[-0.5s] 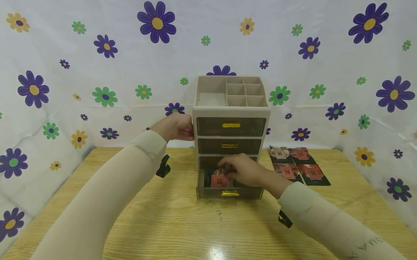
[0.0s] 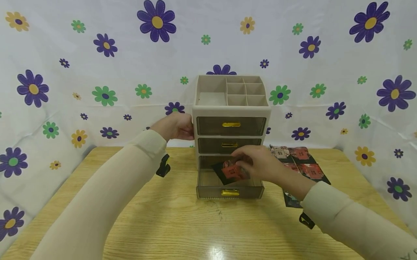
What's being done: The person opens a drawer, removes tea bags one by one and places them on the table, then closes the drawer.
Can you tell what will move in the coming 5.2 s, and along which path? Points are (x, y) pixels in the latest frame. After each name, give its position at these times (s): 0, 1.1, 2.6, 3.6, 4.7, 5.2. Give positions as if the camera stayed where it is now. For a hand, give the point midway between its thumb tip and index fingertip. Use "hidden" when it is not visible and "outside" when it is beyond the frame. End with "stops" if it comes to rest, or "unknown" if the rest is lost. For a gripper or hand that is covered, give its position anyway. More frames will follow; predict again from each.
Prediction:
red and black tea bag: (231, 171) (322, 181) (327, 195) (325, 189) stops
translucent drawer with gold handle: (229, 187) (229, 187) (229, 187) (229, 186) (229, 181) (228, 176)
right hand: (226, 158) (295, 164) (293, 174) (247, 184) (245, 180) (244, 173)

